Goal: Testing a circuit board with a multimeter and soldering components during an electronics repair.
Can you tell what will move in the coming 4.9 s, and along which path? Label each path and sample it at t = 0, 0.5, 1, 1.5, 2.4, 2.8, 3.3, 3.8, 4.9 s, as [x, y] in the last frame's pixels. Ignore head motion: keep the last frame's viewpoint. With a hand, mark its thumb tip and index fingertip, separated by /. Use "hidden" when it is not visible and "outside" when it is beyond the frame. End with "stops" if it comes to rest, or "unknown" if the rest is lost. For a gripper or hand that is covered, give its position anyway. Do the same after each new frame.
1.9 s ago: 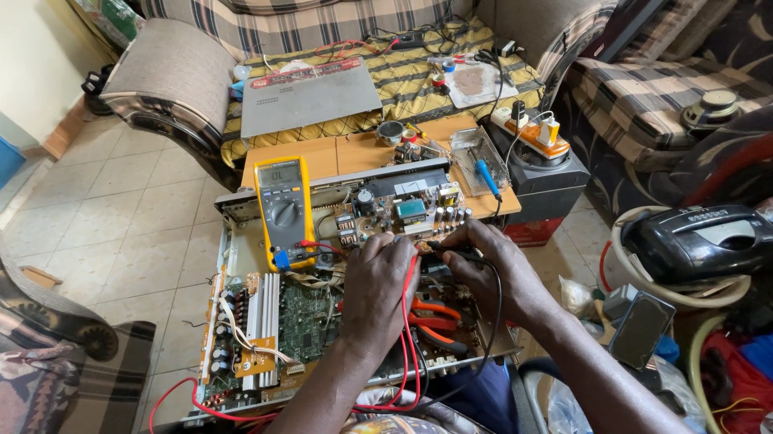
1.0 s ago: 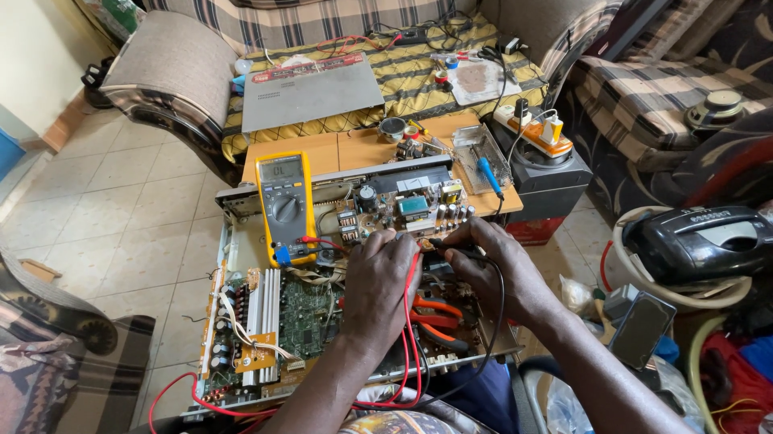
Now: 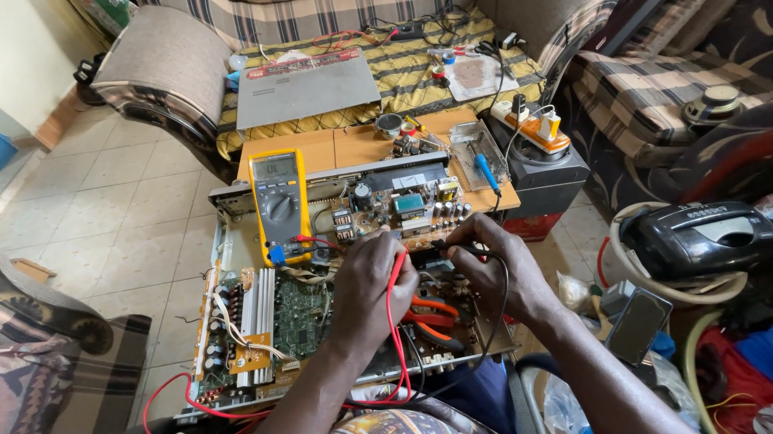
red multimeter probe: [399, 262] [398, 263] [401, 262] [401, 258] [404, 278] [424, 272] [427, 269] [425, 269] [397, 284]
black multimeter probe: [452, 247] [448, 250] [447, 250] [450, 248] [486, 247] [487, 246] [486, 248] [485, 248] [443, 259]
left hand: [401, 261]/[401, 262] [402, 263]/[402, 261] [407, 260]/[406, 256] [407, 257]/[411, 247] [412, 246]/[407, 245] [413, 252]/[416, 246] [399, 247]/[423, 237] [399, 252]/[424, 235] [406, 282]/[416, 256]
right hand: [448, 253]/[447, 239] [447, 252]/[445, 243] [445, 257]/[445, 245] [449, 252]/[448, 241] [457, 243]/[455, 241] [456, 241]/[454, 239] [454, 243]/[453, 241] [453, 243]/[452, 242] [428, 274]/[429, 251]

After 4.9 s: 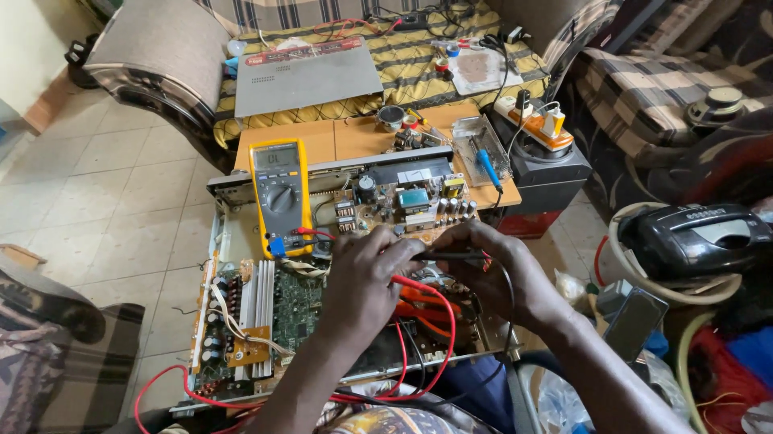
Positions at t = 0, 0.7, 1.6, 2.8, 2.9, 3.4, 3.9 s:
red multimeter probe: [401, 280] [334, 295] [308, 316] stops
small black capacitor: hidden hidden [414, 265] [393, 250] stops
left hand: [409, 277]/[421, 251] [344, 320]/[344, 278] [422, 275]/[420, 254] [393, 261]/[393, 244] stops
right hand: [434, 270]/[435, 246] [455, 288]/[447, 272] [432, 251]/[421, 248] [439, 266]/[438, 262] [446, 271]/[441, 268] [450, 274]/[446, 282] [450, 271]/[446, 276]

